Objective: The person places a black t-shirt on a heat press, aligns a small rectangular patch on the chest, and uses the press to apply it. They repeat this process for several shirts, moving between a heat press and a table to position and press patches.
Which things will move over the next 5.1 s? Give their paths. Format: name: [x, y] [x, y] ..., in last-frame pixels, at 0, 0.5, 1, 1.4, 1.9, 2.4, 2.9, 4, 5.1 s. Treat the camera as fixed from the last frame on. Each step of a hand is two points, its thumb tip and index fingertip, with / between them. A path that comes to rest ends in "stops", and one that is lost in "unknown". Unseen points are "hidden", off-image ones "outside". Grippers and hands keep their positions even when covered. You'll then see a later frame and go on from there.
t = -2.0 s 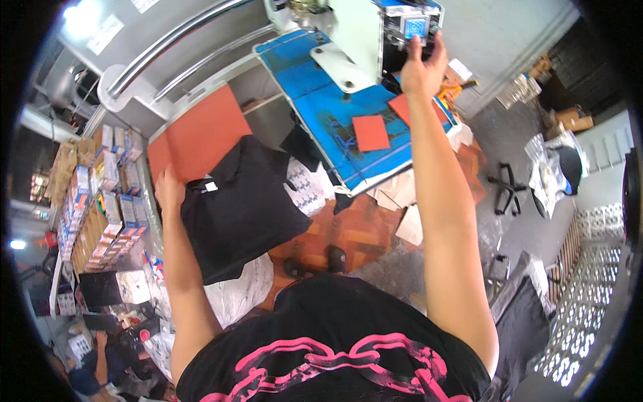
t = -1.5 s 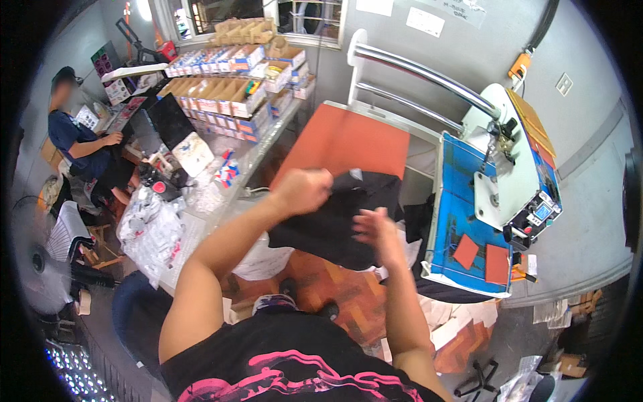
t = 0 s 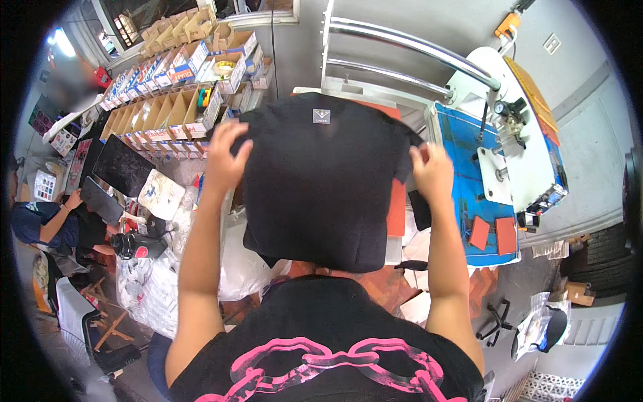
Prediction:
black t-shirt: [320, 181] [325, 194] [326, 204] [319, 194] [322, 192] [301, 196] [251, 176] [288, 113] [302, 154]
left hand: [248, 148]/[242, 132] [249, 207]/[250, 211] [281, 196]/[280, 189] [371, 185]/[369, 186] [359, 186]/[359, 177] [276, 176]/[274, 165] [216, 120]/[214, 118] [270, 90]/[270, 93] [279, 175]/[286, 175]
right hand: [411, 157]/[421, 159] [375, 245]/[387, 251] [399, 185]/[404, 189] [374, 193]/[379, 194] [388, 173]/[369, 172] [337, 153]/[307, 155] [300, 123]/[293, 126] [327, 90]/[327, 86] [340, 157]/[337, 151]

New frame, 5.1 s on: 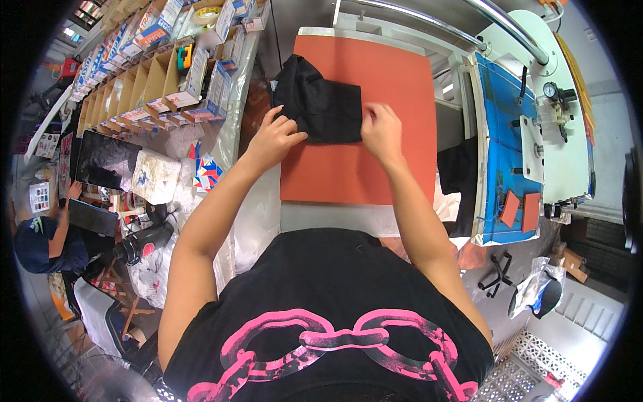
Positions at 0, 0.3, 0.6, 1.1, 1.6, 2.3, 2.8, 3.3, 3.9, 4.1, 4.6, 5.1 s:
black t-shirt: [314, 106] [303, 101] [300, 112] [314, 111] [308, 106] [300, 108] [307, 107] [308, 105] [309, 112] stops
left hand: [292, 139]/[301, 138] [288, 137]/[293, 132] [302, 72]/[303, 67] [316, 105]/[317, 88] [303, 145]/[303, 134] [283, 151]/[294, 145] [331, 140]/[329, 104] [340, 141]/[338, 104] [219, 167]/[210, 169] [220, 166]/[208, 166] [211, 165]/[206, 159] [213, 168]/[212, 159]
right hand: [366, 115]/[362, 108] [312, 111]/[341, 84] [309, 113]/[340, 84] [337, 101]/[344, 85] [356, 142]/[353, 137] [310, 119]/[329, 88] [359, 137]/[360, 118] [357, 142]/[354, 101] stops

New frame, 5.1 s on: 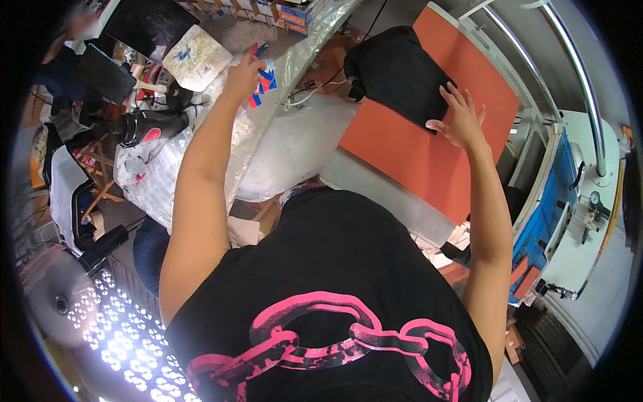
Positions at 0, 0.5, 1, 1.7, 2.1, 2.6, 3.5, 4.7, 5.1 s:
Philippine flag patch: [251, 52] [258, 52] [426, 99] [423, 103] [422, 103] [423, 103] [422, 103] [434, 108] hidden
blue and white heat press head: [565, 206] [565, 206] [565, 206] [565, 206] [565, 206] [565, 206] [553, 229] [529, 206] [526, 196]
left hand: [257, 78]/[262, 68] [261, 64]/[258, 57] [416, 95]/[424, 81] [414, 109]/[422, 105] [414, 110]/[420, 105] [414, 110]/[421, 104] [415, 108]/[420, 103] [316, 80]/[314, 77] [129, 93]/[125, 88]
right hand: [429, 126]/[443, 89] [424, 129]/[445, 87] [420, 129]/[446, 89] [426, 126]/[438, 109] [427, 126]/[439, 108] [426, 126]/[438, 108] [545, 277]/[545, 293] [510, 254]/[525, 258] [494, 242]/[562, 277]

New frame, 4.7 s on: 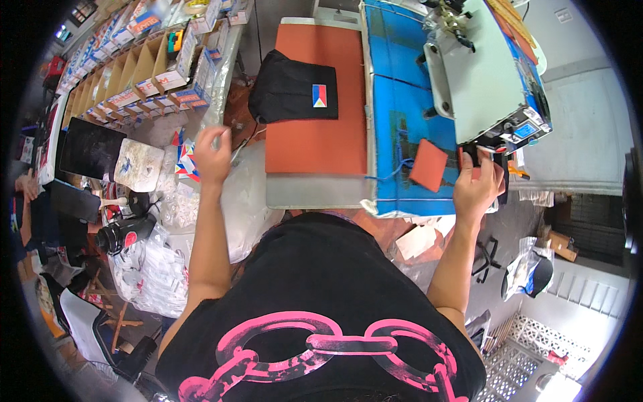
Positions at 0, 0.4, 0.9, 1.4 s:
blue and white heat press head: [440, 106] [391, 86] [380, 97] [374, 74]
left hand: [223, 132]/[221, 131] [100, 202]/[96, 200] [89, 149]/[71, 146] [74, 114]/[67, 113]
right hand: [463, 157]/[481, 150] [423, 152]/[504, 124] [420, 148]/[505, 132] [422, 153]/[499, 134]

